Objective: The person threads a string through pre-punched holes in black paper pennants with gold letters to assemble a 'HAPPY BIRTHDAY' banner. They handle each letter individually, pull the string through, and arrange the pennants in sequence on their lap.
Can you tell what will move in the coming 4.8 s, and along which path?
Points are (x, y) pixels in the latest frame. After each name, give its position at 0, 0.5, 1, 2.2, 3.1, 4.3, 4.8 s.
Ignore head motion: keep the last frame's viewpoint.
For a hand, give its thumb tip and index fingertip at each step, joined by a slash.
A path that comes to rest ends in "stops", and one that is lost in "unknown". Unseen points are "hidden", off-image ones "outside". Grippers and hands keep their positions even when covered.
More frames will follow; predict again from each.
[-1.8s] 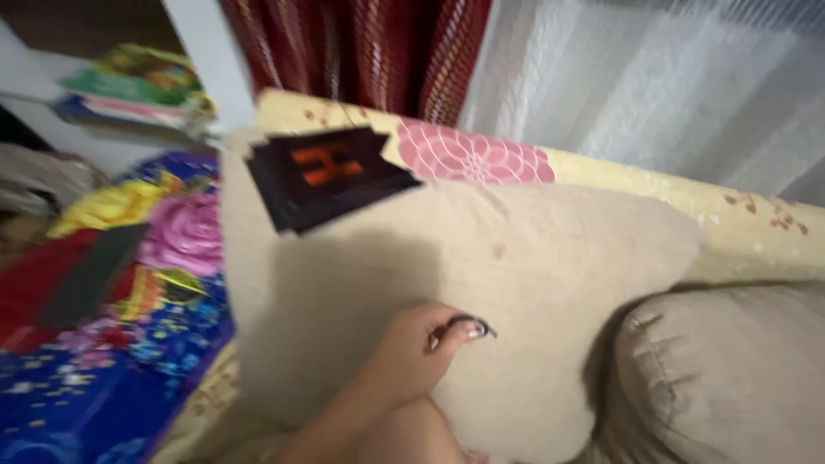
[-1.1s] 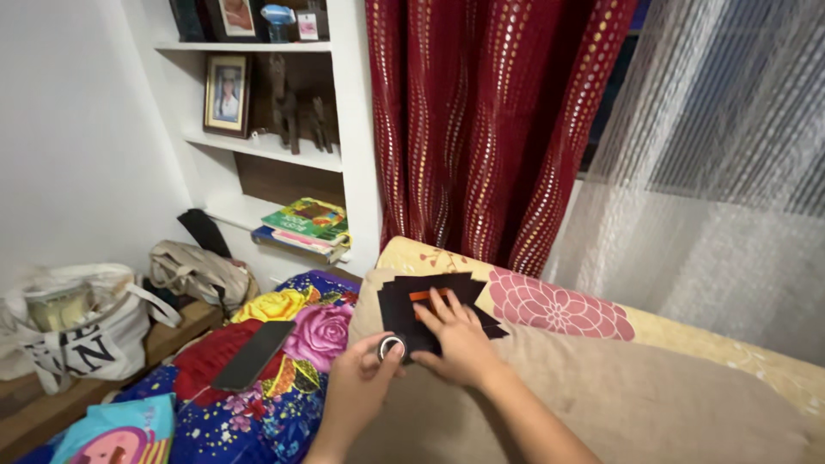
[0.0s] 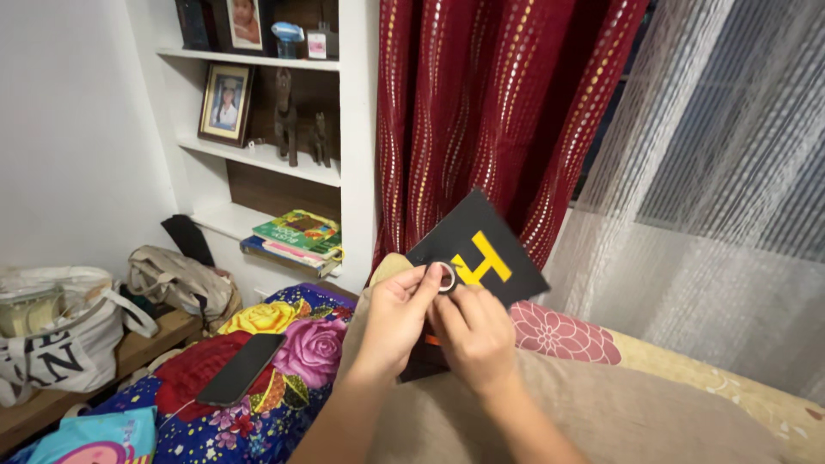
thin black ribbon with small roll: (442, 276) (424, 294) (428, 300) (427, 300) (444, 330) (434, 326) (389, 324)
black pennant with gold H: (480, 259) (457, 326) (452, 338) (445, 336) (447, 365) (444, 373) (401, 380)
left hand: (433, 271)/(450, 277) (425, 294)/(433, 289) (429, 301)/(433, 293) (427, 300)/(425, 293) (437, 327)/(436, 318) (429, 326)/(432, 319) (389, 323)/(389, 328)
right hand: (431, 302)/(440, 295) (489, 287)/(485, 259) (512, 276)/(502, 281) (509, 261)/(488, 264) (439, 302)/(424, 298) (450, 288)/(441, 289) (526, 365)/(528, 356)

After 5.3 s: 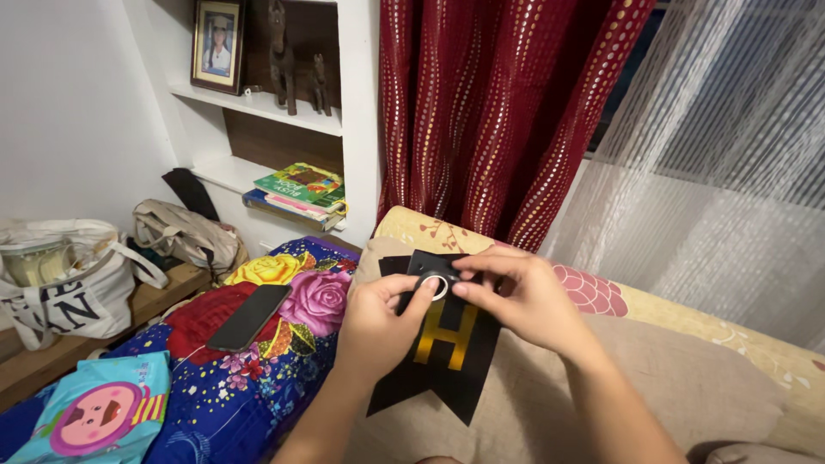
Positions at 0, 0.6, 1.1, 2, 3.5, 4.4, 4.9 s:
thin black ribbon with small roll: (433, 286) (434, 279) (432, 271) (326, 330) (349, 247) (317, 379) (359, 378)
black pennant with gold H: (442, 335) (436, 330) (432, 330) (293, 455) (294, 398) (271, 371) (300, 310)
left hand: (433, 286)/(435, 286) (430, 284)/(426, 286) (433, 288)/(423, 289) (307, 403)/(292, 404) (294, 337)/(291, 348) (280, 417)/(276, 362) (282, 299)/(277, 281)
right hand: (460, 288)/(458, 268) (454, 259)/(452, 271) (495, 183)/(483, 200) (388, 205)/(386, 213) (492, 58)/(488, 66) (334, 254)/(325, 250) (375, 265)/(369, 267)

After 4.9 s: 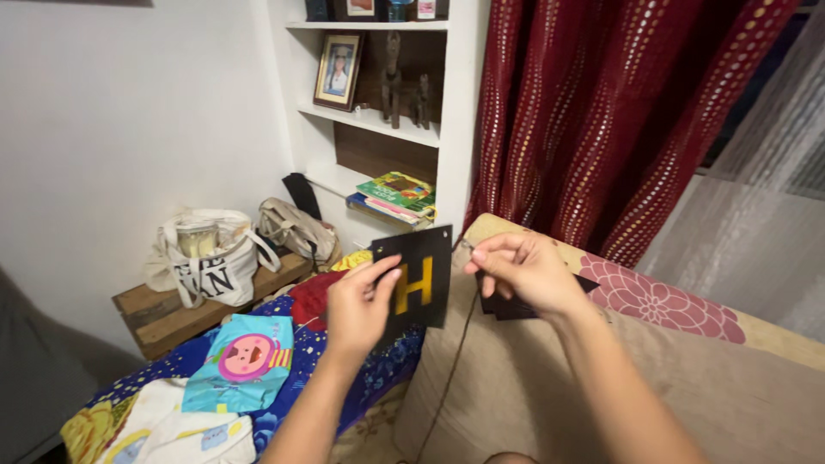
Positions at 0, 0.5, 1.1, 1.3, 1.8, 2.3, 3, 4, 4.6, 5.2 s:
thin black ribbon with small roll: (458, 348) (447, 371) (443, 379) (454, 384) (454, 380) (453, 382) (454, 383) (463, 380) stops
black pennant with gold H: (412, 284) (490, 270) (525, 310) (545, 313) (563, 339) (560, 342) (562, 347) (587, 344) stops
left hand: (400, 272)/(396, 258) (478, 268)/(481, 253) (507, 282)/(514, 281) (515, 285)/(524, 286) (508, 301)/(516, 294) (502, 303)/(514, 294) (510, 305)/(525, 296) (526, 294)/(517, 264) (525, 292)/(522, 264) (526, 291)/(526, 264)
right hand: (479, 252)/(472, 255) (480, 270)/(473, 264) (540, 268)/(549, 238) (544, 265)/(536, 256) (545, 280)/(536, 270) (544, 290)/(537, 283) (547, 295)/(540, 289) (574, 287)/(566, 276) (563, 290)/(555, 281) (563, 288)/(555, 279)

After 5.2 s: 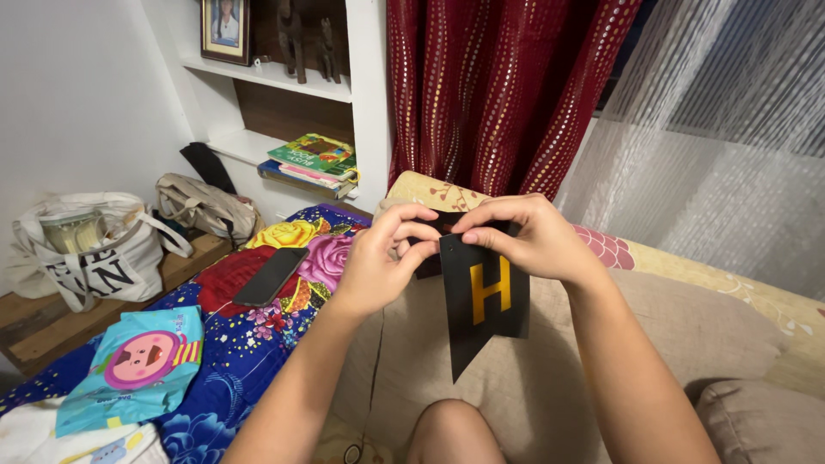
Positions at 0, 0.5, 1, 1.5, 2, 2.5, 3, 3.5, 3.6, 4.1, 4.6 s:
thin black ribbon with small roll: (380, 342) (380, 337) (382, 336) (384, 338) (383, 342) (405, 322) (442, 218) (397, 294) (398, 297) (393, 312) (394, 315)
black pennant with gold H: (489, 293) (482, 296) (447, 286) (469, 297) (480, 300) (478, 286) (446, 245) (449, 251) (449, 252) (443, 257) (444, 259)
left hand: (433, 244)/(430, 217) (426, 234)/(436, 224) (423, 236)/(434, 224) (433, 248)/(445, 220) (435, 249)/(446, 233) (433, 241)/(442, 228) (394, 220)/(396, 217) (395, 226)/(396, 223) (396, 230)/(397, 224) (467, 219)/(469, 207) (461, 221)/(465, 204)
right hand: (466, 237)/(459, 229) (458, 231)/(457, 223) (444, 254)/(449, 242) (455, 261)/(456, 242) (452, 260)/(455, 244) (446, 241)/(457, 236) (587, 193)/(579, 196) (489, 221)/(485, 215) (487, 218)/(480, 222) (477, 227)/(472, 222) (475, 228)/(499, 198)

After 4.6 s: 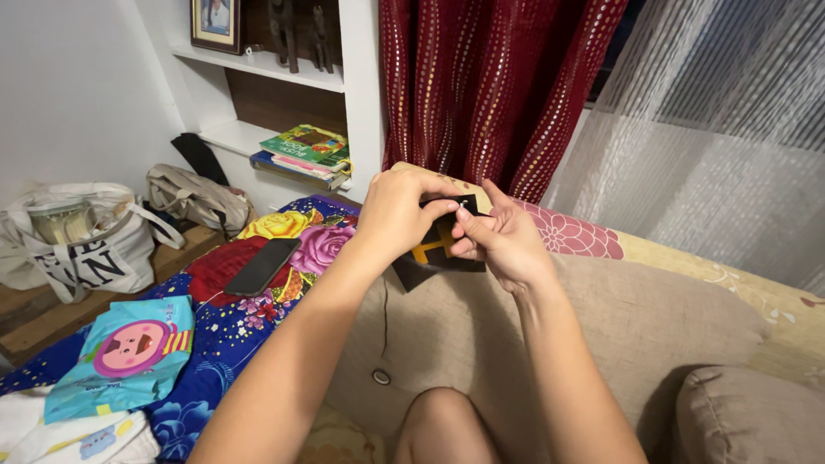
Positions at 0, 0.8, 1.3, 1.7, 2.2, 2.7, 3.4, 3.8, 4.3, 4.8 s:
thin black ribbon with small roll: (385, 299) (386, 295) (388, 297) (395, 296) (391, 303) (384, 298) (390, 297) (382, 295) (447, 239) (458, 190)
black pennant with gold H: (434, 242) (434, 240) (450, 233) (447, 240) (445, 244) (441, 249) (435, 249) (438, 250) (431, 242) (430, 238)
left hand: (452, 205)/(456, 187) (456, 210)/(459, 195) (462, 216)/(466, 208) (460, 227)/(463, 219) (466, 243)/(473, 234) (467, 228)/(472, 217) (473, 230)/(473, 223) (471, 207)/(466, 205) (516, 63)/(515, 76) (536, 89)/(533, 95)
right hand: (466, 212)/(492, 183) (476, 209)/(468, 221) (491, 213)/(480, 199) (482, 234)/(493, 231) (480, 243)/(487, 224) (480, 242)/(486, 230) (482, 239)/(488, 226) (474, 245)/(481, 224) (468, 245)/(451, 249) (445, 231)/(451, 229)

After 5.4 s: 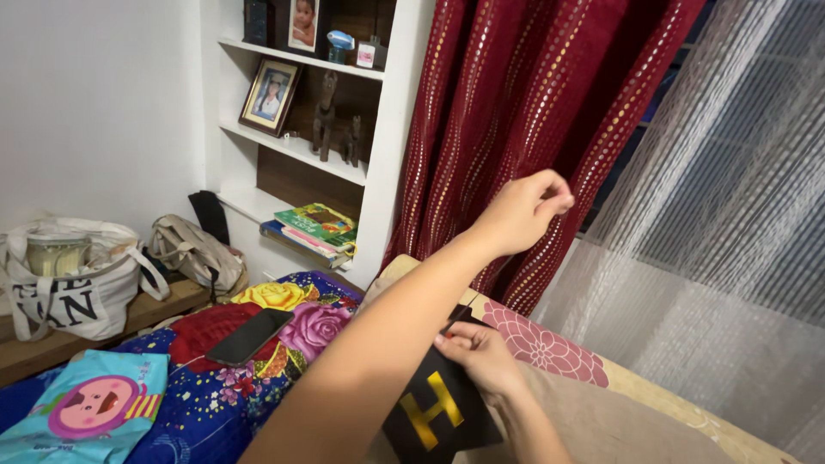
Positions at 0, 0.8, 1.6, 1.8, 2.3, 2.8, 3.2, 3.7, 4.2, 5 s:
thin black ribbon with small roll: (472, 294) (502, 337) (457, 352) (395, 371) (360, 383) (424, 299) (417, 299) (429, 304) (451, 330) (426, 320)
black pennant with gold H: (432, 406) (435, 416) (374, 462) (357, 457) (357, 457) hidden hidden hidden hidden hidden
stack of black pennants topped with H: (448, 336) (448, 336) (448, 336) (448, 336) (448, 336) (501, 287) (446, 315) (503, 270) (555, 397) (586, 409)
left hand: (570, 199)/(566, 200) (549, 325)/(550, 304) (497, 306)/(495, 286) (461, 308)/(458, 289) (429, 305)/(424, 292) (433, 312)/(426, 301) (425, 310)/(421, 300) (435, 314)/(431, 304) (457, 343)/(454, 328) (433, 336)/(428, 317)
right hand: (439, 341)/(433, 335) (461, 365)/(459, 365) (373, 412)/(379, 398) (386, 424)/(390, 400) (437, 375)/(436, 319) (513, 309)/(508, 281) (430, 361)/(431, 331) (519, 285)/(522, 282) (533, 414)/(535, 412) (479, 384)/(474, 336)

